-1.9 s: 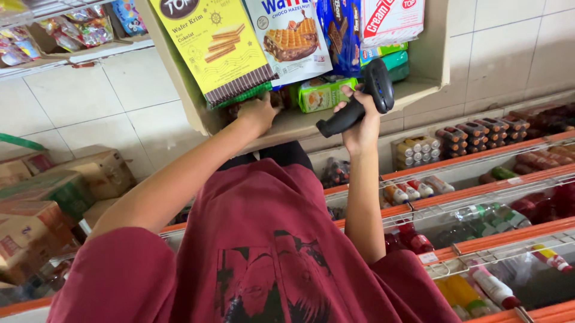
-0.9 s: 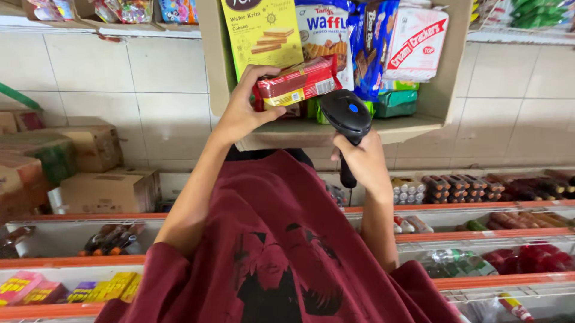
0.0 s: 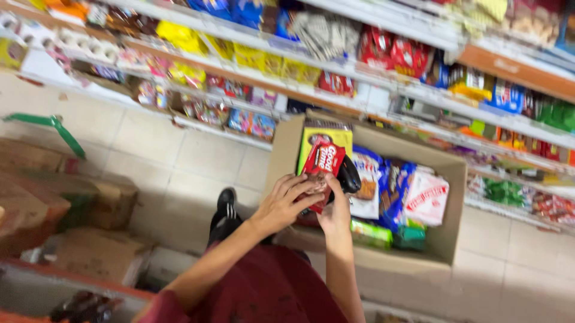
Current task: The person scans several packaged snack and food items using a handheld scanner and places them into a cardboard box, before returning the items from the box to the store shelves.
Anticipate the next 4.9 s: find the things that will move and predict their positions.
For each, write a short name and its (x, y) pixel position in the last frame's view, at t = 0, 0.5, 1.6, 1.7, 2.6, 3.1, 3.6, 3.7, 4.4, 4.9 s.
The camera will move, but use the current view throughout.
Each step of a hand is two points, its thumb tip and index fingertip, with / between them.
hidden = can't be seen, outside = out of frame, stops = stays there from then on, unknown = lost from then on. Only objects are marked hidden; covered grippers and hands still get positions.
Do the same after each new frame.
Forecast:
black handheld barcode scanner: (347, 178) (248, 37) (246, 1) (248, 5) (316, 180) (412, 231) (406, 226) (407, 228) (414, 221) (388, 198)
red Good Time cookie pack: (320, 170) outside outside outside hidden hidden hidden hidden hidden hidden
red Good Time cookie pack: hidden hidden hidden hidden hidden hidden hidden hidden (376, 212) (350, 182)
left hand: (305, 203)/(324, 195) (207, 84)/(186, 50) outside outside (285, 178)/(292, 171) (337, 218)/(336, 216) (331, 215)/(334, 207) (333, 212)/(336, 204) (364, 215)/(376, 210) (337, 195)/(325, 191)
right hand: (331, 177)/(328, 168) (226, 40)/(237, 28) outside outside (302, 180)/(304, 178) (400, 227)/(404, 223) (394, 223)/(398, 219) (395, 223)/(398, 220) (406, 218)/(406, 214) (373, 195)/(378, 188)

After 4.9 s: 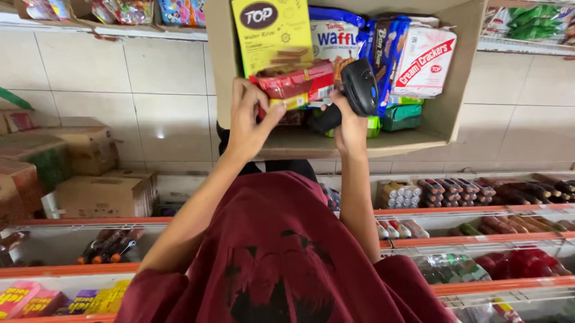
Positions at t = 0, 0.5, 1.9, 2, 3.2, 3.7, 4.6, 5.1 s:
black handheld barcode scanner: (354, 93) (316, 121) outside outside outside (280, 94) (343, 116) (359, 126)
red Good Time cookie pack: (295, 85) (291, 77) outside outside outside hidden hidden hidden
left hand: (282, 107)/(265, 106) (266, 86)/(254, 62) outside outside unknown
right hand: (335, 95)/(341, 83) (303, 129)/(313, 123) outside outside outside (255, 99)/(269, 85) (336, 125)/(360, 107) (345, 128)/(374, 117)

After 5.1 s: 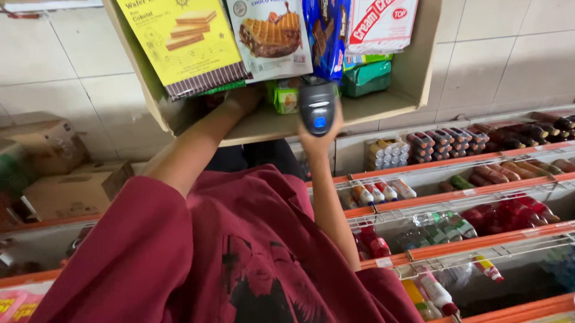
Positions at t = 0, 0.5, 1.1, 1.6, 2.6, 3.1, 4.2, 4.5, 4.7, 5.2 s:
black handheld barcode scanner: (317, 108) (353, 102) (351, 91) (300, 90) (43, 96) outside outside outside outside outside
red Good Time cookie pack: hidden hidden (244, 108) (247, 124) outside outside hidden hidden hidden hidden
left hand: (262, 100)/(266, 93) (250, 104)/(250, 94) (241, 109)/(242, 97) (215, 144)/(223, 124) outside outside unknown
right hand: (300, 112)/(334, 95) (331, 99)/(343, 91) (328, 92)/(338, 82) (286, 96)/(285, 81) (38, 119)/(48, 110) outside outside outside outside outside

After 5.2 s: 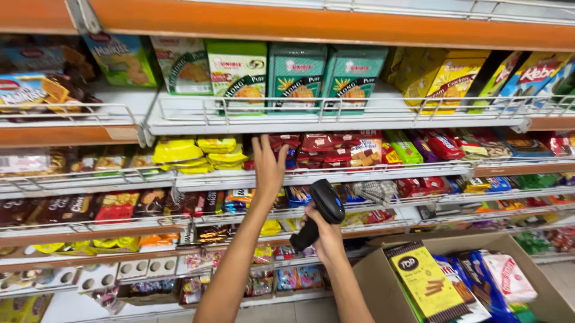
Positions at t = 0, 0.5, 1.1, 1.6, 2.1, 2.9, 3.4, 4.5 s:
black handheld barcode scanner: (323, 211) (311, 204) (344, 238) (498, 319) outside outside outside (538, 320)
left hand: (286, 144)/(267, 130) (286, 152)/(264, 128) (327, 260)/(329, 238) outside outside outside outside outside
right hand: (309, 210)/(311, 204) (297, 204)/(300, 198) (335, 243)/(335, 233) (486, 321)/(477, 309) outside outside outside (525, 322)/(523, 317)

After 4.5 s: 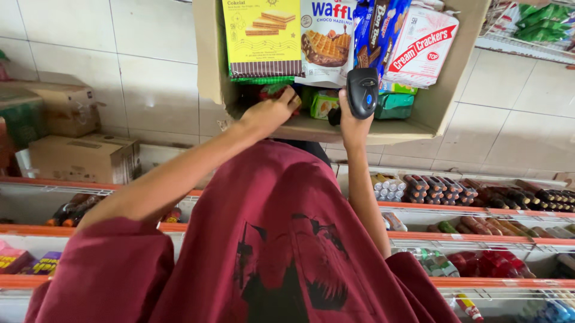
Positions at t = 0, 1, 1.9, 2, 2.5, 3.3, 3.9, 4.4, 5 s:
black handheld barcode scanner: (359, 95) (371, 76) (364, 78) (371, 70) (329, 46) (91, 25) outside outside outside
red Good Time cookie pack: (286, 97) (307, 79) (286, 45) (291, 42) (279, 67) (41, 66) outside hidden hidden
left hand: (284, 110)/(294, 101) (301, 117)/(272, 57) (265, 70)/(260, 57) (262, 59)/(282, 56) (240, 84)/(277, 97) (52, 111)/(32, 80) outside unknown
right hand: (342, 93)/(348, 89) (344, 82)/(352, 58) (345, 82)/(346, 74) (351, 74)/(351, 65) (304, 64)/(308, 35) (58, 39)/(66, 19) outside outside outside

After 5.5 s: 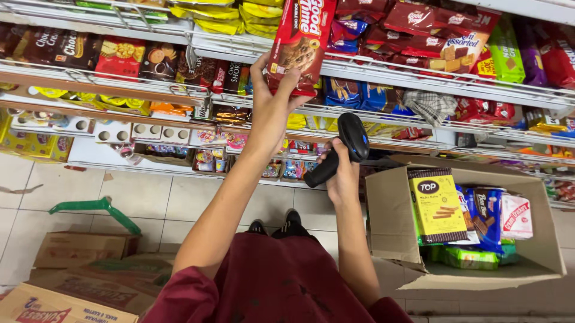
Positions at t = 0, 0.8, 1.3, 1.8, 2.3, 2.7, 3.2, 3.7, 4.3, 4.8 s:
black handheld barcode scanner: (346, 146) (351, 142) (353, 142) (370, 179) (491, 248) (528, 271) (547, 252) outside outside (566, 266)
red Good Time cookie pack: (301, 40) (303, 20) (307, 19) hidden hidden hidden hidden hidden hidden hidden
light green biscuit pack: (470, 258) (470, 258) (470, 258) (470, 258) (470, 258) (470, 258) (470, 258) (470, 258) (504, 256) (519, 264)
left hand: (295, 71)/(276, 53) (304, 38)/(287, 25) (319, 45)/(307, 25) (321, 55)/(302, 26) (450, 269)/(464, 260) (517, 289)/(521, 266) (538, 272)/(535, 255) (526, 273)/(521, 259) (499, 263)/(485, 241) (502, 267)/(501, 251)
right hand: (335, 141)/(334, 138) (339, 138)/(338, 137) (339, 138)/(341, 135) (356, 176)/(356, 175) (477, 244)/(477, 240) (519, 274)/(511, 266) outside/(556, 269) outside outside/(572, 268) (566, 277)/(557, 274)

